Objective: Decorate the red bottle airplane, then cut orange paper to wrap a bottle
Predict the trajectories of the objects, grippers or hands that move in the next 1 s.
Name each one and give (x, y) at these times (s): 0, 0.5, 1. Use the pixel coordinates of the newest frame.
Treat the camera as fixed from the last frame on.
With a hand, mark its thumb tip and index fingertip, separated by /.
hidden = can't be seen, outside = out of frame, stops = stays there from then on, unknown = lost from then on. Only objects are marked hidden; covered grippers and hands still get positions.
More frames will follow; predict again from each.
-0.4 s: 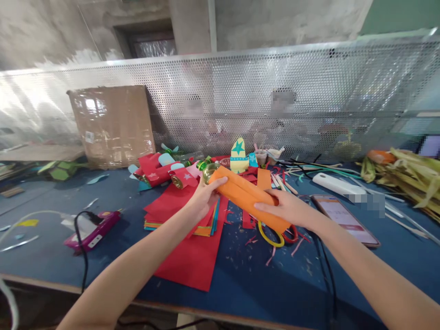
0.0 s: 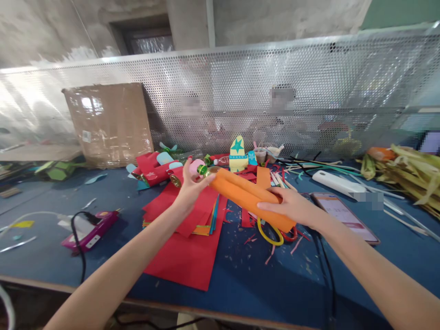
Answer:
bottle wrapped in orange paper: (247, 196) (240, 220) (225, 197)
left hand: (217, 177)/(198, 160) (246, 236)/(255, 201) (226, 210)/(235, 194)
right hand: (256, 204)/(261, 197) (248, 232)/(250, 215) (270, 204)/(280, 212)

